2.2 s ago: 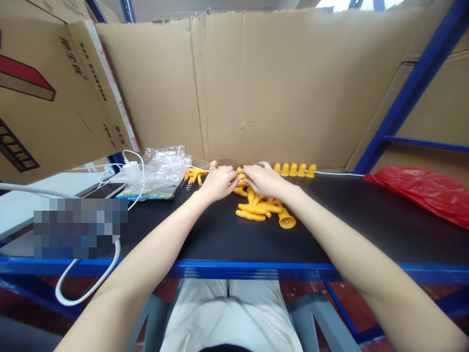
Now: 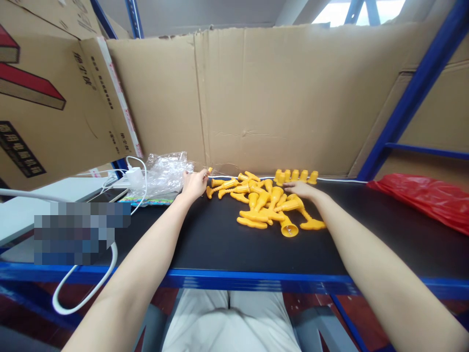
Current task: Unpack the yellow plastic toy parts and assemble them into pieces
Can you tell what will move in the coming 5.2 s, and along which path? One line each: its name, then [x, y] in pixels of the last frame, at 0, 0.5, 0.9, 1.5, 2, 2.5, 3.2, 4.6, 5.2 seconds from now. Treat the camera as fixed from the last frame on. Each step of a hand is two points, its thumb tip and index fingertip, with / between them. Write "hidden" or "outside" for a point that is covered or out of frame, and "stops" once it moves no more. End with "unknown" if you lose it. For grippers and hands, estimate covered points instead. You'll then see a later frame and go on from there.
yellow corkscrew T-handle: [208, 171] [199, 177] [207, 175] [205, 177] hidden hidden hidden hidden hidden
yellow corkscrew T-handle: [210, 193] [210, 193] [210, 193] [210, 193] [215, 187] [235, 181] [236, 181] [238, 179] [217, 181]
yellow bell-shaped corkscrew sleeve: hidden hidden hidden hidden hidden [246, 179] [248, 180] [254, 175] [301, 183]
left hand: [206, 177]/[209, 175] [207, 185]/[211, 184] [205, 182]/[210, 183] [212, 187]/[211, 189] [220, 185]/[221, 184] [238, 182]/[237, 180] [238, 184]/[236, 187] [241, 181]/[238, 186] [221, 180]/[219, 182]
right hand: [286, 190]/[279, 186] [286, 190]/[279, 188] [287, 190]/[281, 189] [287, 189]/[282, 190] [283, 178]/[277, 175] [246, 180]/[242, 174] [246, 183]/[244, 179] [256, 177]/[249, 176] [300, 182]/[303, 179]

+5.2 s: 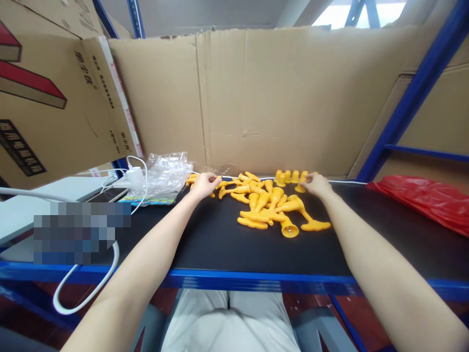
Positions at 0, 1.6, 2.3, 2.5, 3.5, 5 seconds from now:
yellow corkscrew T-handle: [218, 181] [214, 173] [204, 177] [205, 178] [204, 176] hidden
yellow bell-shaped corkscrew sleeve: [301, 184] hidden [289, 180] stops
yellow corkscrew T-handle: [222, 192] [222, 192] [222, 192] [222, 192] [222, 192] [235, 176]
yellow bell-shaped corkscrew sleeve: [241, 189] [241, 189] [241, 189] [241, 189] [241, 189] [249, 175]
left hand: [221, 180]/[219, 182] [212, 178]/[217, 175] [206, 188]/[212, 188] [209, 189]/[210, 190] [215, 190]/[219, 185] [238, 180]/[242, 175]

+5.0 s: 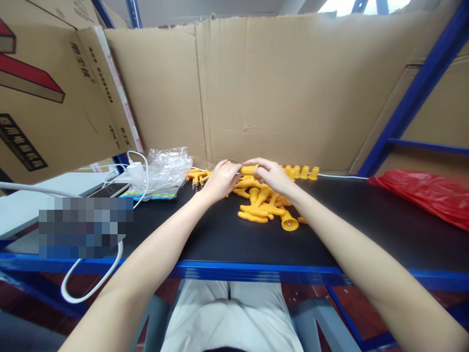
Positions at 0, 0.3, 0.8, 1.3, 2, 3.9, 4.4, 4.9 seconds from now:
yellow corkscrew T-handle: [236, 171] [235, 173] [238, 177] [240, 176] [241, 175] [213, 176] stops
yellow bell-shaped corkscrew sleeve: [250, 170] [252, 175] [250, 176] [250, 177] [251, 176] hidden [299, 175] [299, 175]
left hand: [239, 175]/[243, 170] [237, 176]/[244, 174] [239, 178]/[240, 180] [240, 179]/[239, 184] [243, 178]/[238, 183] [216, 185]/[219, 183] [214, 187]/[218, 184] [232, 190]/[234, 185]
right hand: [254, 171]/[244, 166] [253, 181]/[244, 172] [250, 179]/[248, 173] [248, 179]/[246, 176] [252, 175]/[248, 175] unknown

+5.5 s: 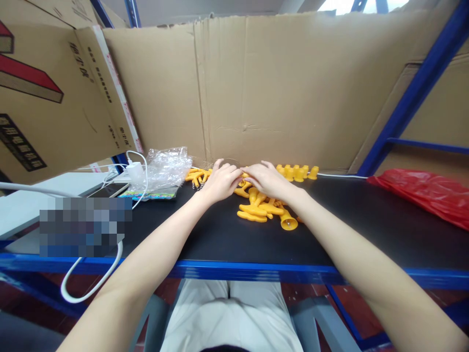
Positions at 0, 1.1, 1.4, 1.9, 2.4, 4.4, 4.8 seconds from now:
yellow corkscrew T-handle: [237, 177] [239, 176] [238, 177] [235, 177] [222, 174] [216, 175] [217, 175]
yellow bell-shaped corkscrew sleeve: [248, 177] [250, 177] [249, 176] [254, 173] [300, 168] [310, 175] [308, 174]
left hand: [240, 178]/[241, 177] [242, 180]/[238, 181] [241, 179]/[238, 180] [240, 177]/[236, 178] [225, 175]/[225, 175] [221, 190]/[221, 182] [224, 189]/[223, 180]
right hand: [246, 179]/[240, 173] [249, 180]/[246, 178] [248, 180]/[244, 174] [256, 177]/[252, 173] [296, 170]/[302, 168] [310, 183]/[308, 181] [306, 168]/[303, 168]

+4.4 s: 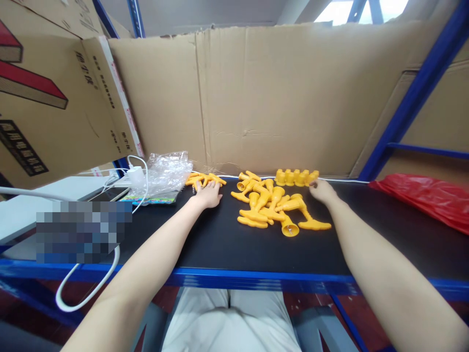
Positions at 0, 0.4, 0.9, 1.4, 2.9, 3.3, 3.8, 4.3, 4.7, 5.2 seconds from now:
yellow corkscrew T-handle: [240, 197] [240, 197] [240, 199] [230, 189] [239, 180] [240, 180] [231, 185] [222, 181] [221, 176] [219, 177]
yellow bell-shaped corkscrew sleeve: [249, 187] [249, 187] [249, 187] [244, 186] [251, 178] [252, 179] [289, 160] [319, 184] [325, 183] [321, 181]
left hand: [221, 195]/[221, 186] [224, 193]/[223, 185] [240, 204]/[244, 202] [232, 192]/[232, 191] [244, 181]/[240, 186] [245, 182]/[240, 188] [240, 176]/[237, 183] [227, 175]/[225, 176] [225, 179]/[224, 177] [223, 183]/[226, 181]
right hand: [311, 188]/[309, 185] [307, 172]/[304, 172] [274, 173]/[269, 172] [260, 181]/[254, 178] [253, 178]/[246, 174] [254, 178]/[246, 177] [286, 162]/[285, 157] [315, 184]/[319, 183] [324, 189]/[324, 188] [316, 192]/[316, 191]

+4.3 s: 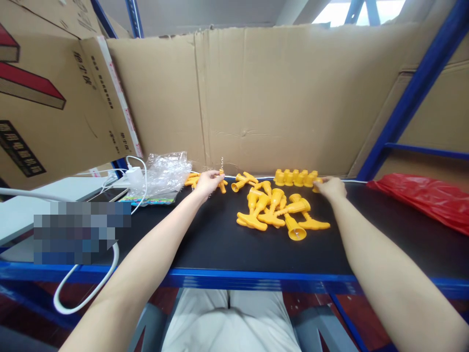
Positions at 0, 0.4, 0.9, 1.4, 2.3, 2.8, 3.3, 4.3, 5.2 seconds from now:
yellow corkscrew T-handle: [250, 177] [250, 177] [250, 177] [250, 177] [250, 177] [242, 170] [235, 176] [237, 179] [237, 181]
yellow bell-shaped corkscrew sleeve: [237, 186] [237, 186] [237, 186] [237, 186] [241, 186] [253, 177] [253, 178] [250, 183] [249, 182]
left hand: [226, 176]/[224, 176] [225, 179]/[224, 177] [222, 183]/[225, 181] [227, 195]/[222, 184] [236, 197]/[240, 189] [247, 191]/[256, 174] [241, 182]/[247, 173] [241, 186]/[238, 191] [244, 185]/[240, 190]
right hand: [314, 184]/[318, 183] [323, 189]/[322, 188] [315, 192]/[314, 191] [316, 193]/[315, 189] [312, 172]/[310, 171] [256, 167]/[254, 177] [247, 178]/[246, 173] [247, 186]/[242, 183] [249, 183]/[246, 185]

